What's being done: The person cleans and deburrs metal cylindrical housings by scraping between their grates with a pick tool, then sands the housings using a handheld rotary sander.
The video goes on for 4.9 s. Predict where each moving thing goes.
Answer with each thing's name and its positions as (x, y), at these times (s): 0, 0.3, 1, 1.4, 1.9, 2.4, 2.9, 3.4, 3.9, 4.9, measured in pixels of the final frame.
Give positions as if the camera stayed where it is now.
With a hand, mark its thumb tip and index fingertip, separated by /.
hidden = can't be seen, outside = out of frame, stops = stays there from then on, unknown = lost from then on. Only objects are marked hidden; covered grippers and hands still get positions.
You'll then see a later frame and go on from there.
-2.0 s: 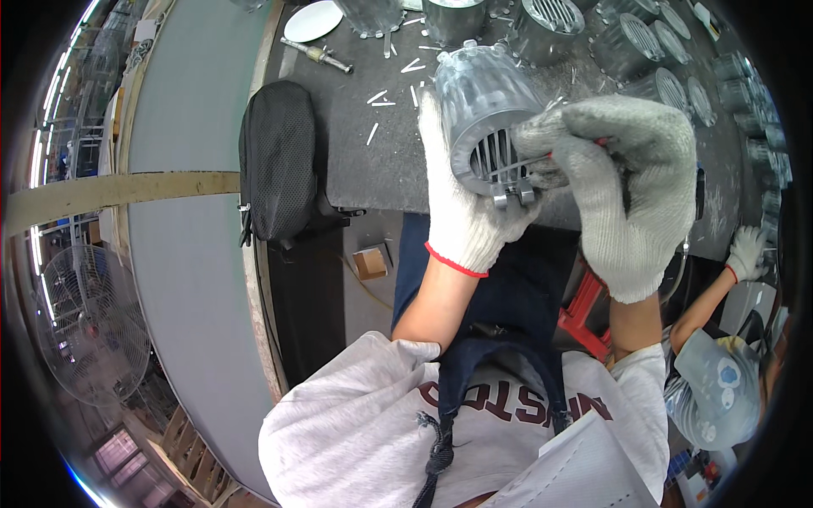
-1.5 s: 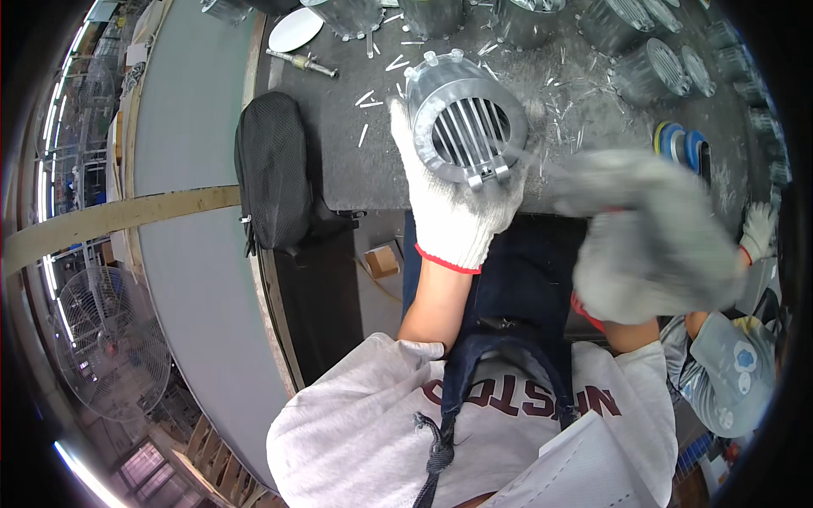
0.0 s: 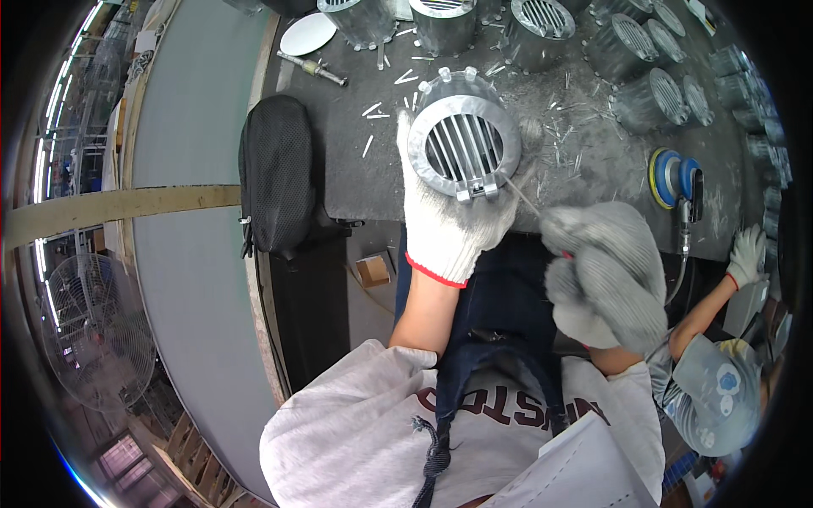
metal cylindrical housing with grate: (462, 135) (468, 138) (521, 131) outside outside outside outside outside outside hidden
metal cylindrical housing with grate: hidden hidden hidden hidden hidden hidden (726, 95) (726, 98) (750, 96) (495, 126)
red-handled pick tool: (540, 213) (521, 205) (573, 169) (673, 8) hidden hidden hidden hidden hidden hidden
left hand: (392, 134)/(449, 96) (403, 122)/(452, 91) (468, 111)/(518, 100) (562, 180)/(553, 142) (563, 215)/(557, 190) (543, 226)/(546, 207) (548, 221)/(546, 204) (564, 217)/(561, 196) (598, 200)/(589, 184) (421, 113)/(479, 96)
right hand: (582, 265)/(573, 217) (521, 240)/(522, 223) (529, 187)/(583, 108) outside outside (720, 52)/(736, 67) (729, 77)/(747, 95) (730, 90)/(747, 96) unknown

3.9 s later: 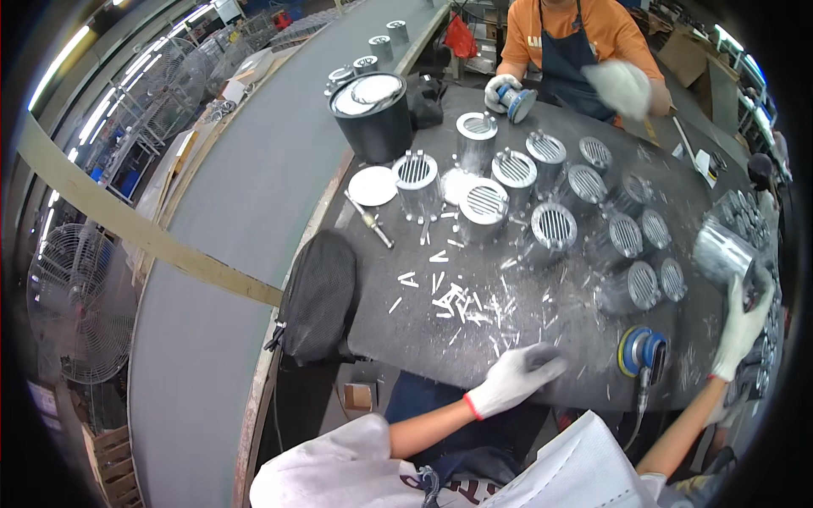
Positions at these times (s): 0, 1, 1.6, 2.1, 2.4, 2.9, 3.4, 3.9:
metal cylindrical housing with grate: (724, 251) (492, 314) (506, 329) (509, 328) (504, 323) (514, 311) (483, 313) (474, 318)
red-handled pick tool: hidden hidden (590, 363) (665, 336) (631, 353) (559, 348) hidden hidden
left hand: (564, 369)/(562, 356) (445, 298)/(488, 289) (452, 311)/(512, 316) (462, 298)/(511, 302) (467, 298)/(518, 297) (448, 321)/(490, 279) (425, 298)/(481, 280) (423, 304)/(482, 303)
right hand: (737, 276)/(753, 267) (593, 341)/(593, 338) (627, 361)/(651, 329) (702, 332)/(697, 307) (659, 376)/(668, 318) (506, 359)/(545, 296) (598, 332)/(580, 321) (570, 339)/(566, 322)

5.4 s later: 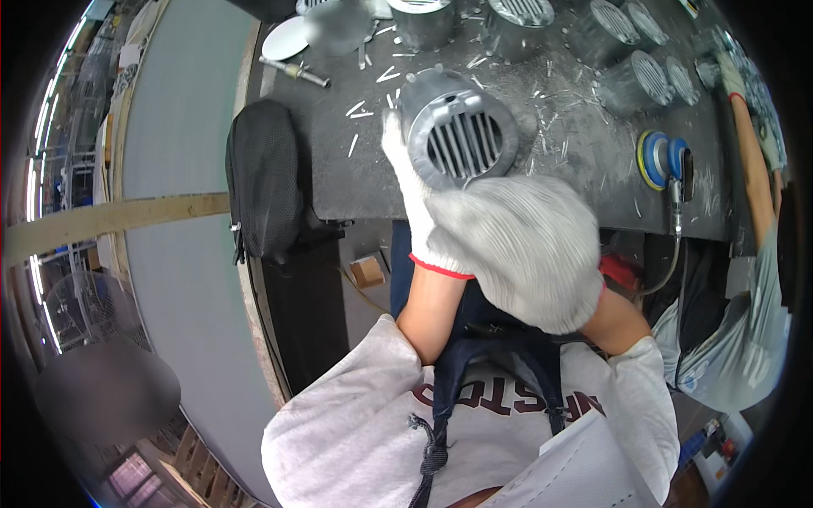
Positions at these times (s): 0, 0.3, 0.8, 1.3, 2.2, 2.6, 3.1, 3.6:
metal cylindrical housing with grate: hidden hidden (449, 133) (466, 102) (490, 185) (490, 188) (478, 197) (467, 177)
red-handled pick tool: hidden (477, 216) (470, 204) (642, 207) (549, 222) (563, 216) (543, 235) hidden
right hand: (469, 257)/(435, 211) (472, 249)/(455, 208) (474, 270)/(464, 239) (705, 326)/(688, 250) (557, 294)/(556, 262) (570, 303)/(584, 251) (549, 323)/(560, 273) (474, 261)/(468, 215)

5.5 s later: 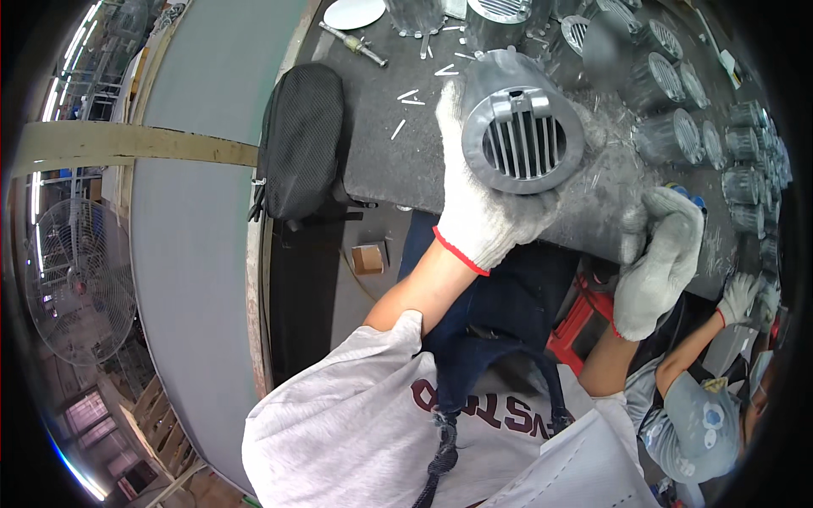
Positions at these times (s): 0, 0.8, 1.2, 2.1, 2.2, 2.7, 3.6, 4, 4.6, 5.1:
metal cylindrical housing with grate: (517, 123) (490, 103) (501, 98) (520, 130) (526, 130) (529, 123) (428, 45) (413, 47) (430, 41) (430, 41)
metal cylindrical housing with grate: hidden hidden hidden hidden hidden hidden hidden (731, 186) (738, 199) (743, 132)
left hand: (439, 95)/(518, 93) (402, 124)/(489, 61) (411, 90)/(501, 69) (454, 106)/(507, 92) (459, 98)/(520, 96) (461, 93)/(528, 90) (389, 48)/(444, 44) (376, 51)/(421, 44) (388, 87)/(454, 91) (640, 110)/(660, 148)
right hand: (682, 216)/(657, 193) (605, 166)/(568, 147) (656, 183)/(639, 165) (730, 250)/(742, 210) (719, 245)/(727, 213) (581, 192)/(615, 146) (721, 90)/(740, 91) (741, 163)/(759, 191) (738, 183)/(761, 211) unknown

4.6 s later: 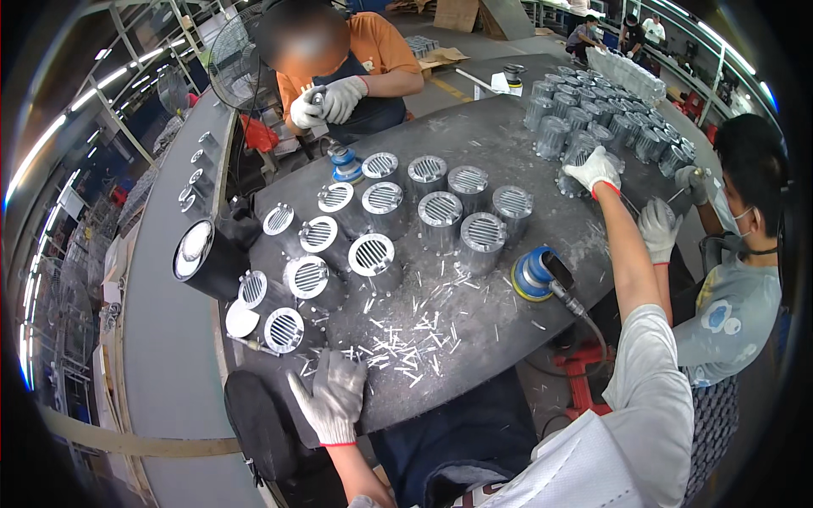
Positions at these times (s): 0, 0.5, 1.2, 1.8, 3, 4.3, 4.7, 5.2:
metal cylindrical housing with grate: (578, 178) (470, 211) (335, 372) (351, 368) (360, 364) (360, 374) (359, 369) (351, 371)
red-handled pick tool: hidden hidden hidden hidden hidden (347, 386) (371, 385) (399, 383)
left hand: (285, 375)/(325, 351) (395, 301)/(449, 284) (300, 402)/(323, 356) (315, 383)/(359, 339) (313, 399)/(335, 360) (326, 393)/(354, 352) (335, 393)/(352, 361) (341, 390)/(344, 367)
right hand: (566, 170)/(600, 151) (476, 258)/(506, 176) (431, 331)/(425, 322) (460, 324)/(456, 312) (435, 348)/(430, 335) (347, 377)/(333, 357) (376, 417)/(350, 407) (442, 382)/(437, 360)

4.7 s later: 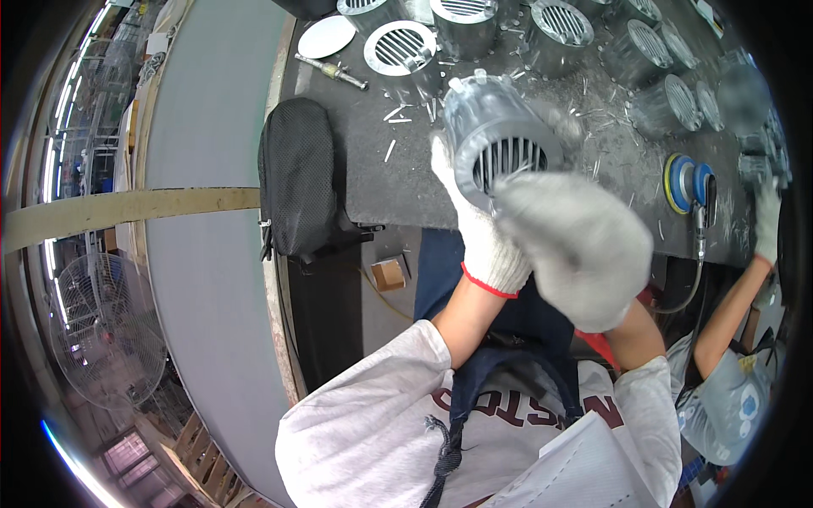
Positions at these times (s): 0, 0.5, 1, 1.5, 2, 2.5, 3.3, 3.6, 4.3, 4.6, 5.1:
metal cylindrical housing with grate: (500, 142) (488, 139) (487, 143) (479, 140) (505, 129) (499, 147) (510, 129) (511, 138) stops
red-handled pick tool: (571, 175) (591, 196) (603, 206) (589, 188) (571, 168) hidden hidden (658, 200) (566, 212) (571, 218) (600, 233)
left hand: (453, 159)/(490, 127) (467, 157)/(474, 129) (448, 163)/(497, 134) (426, 146)/(490, 107) (456, 135)/(470, 104) (444, 156)/(503, 90) (444, 120)/(527, 97) (438, 130)/(511, 106) (427, 143)/(506, 121) (430, 146)/(507, 118) (427, 144)/(494, 115)
right hand: (522, 223)/(508, 191) (645, 235)/(664, 205) (639, 210)/(658, 190) (555, 209)/(550, 185) (518, 206)/(563, 102) (628, 160)/(616, 120) (633, 178)/(636, 165) (698, 188)/(700, 158) (584, 232)/(606, 191) (589, 236)/(597, 208) (608, 259)/(619, 232)

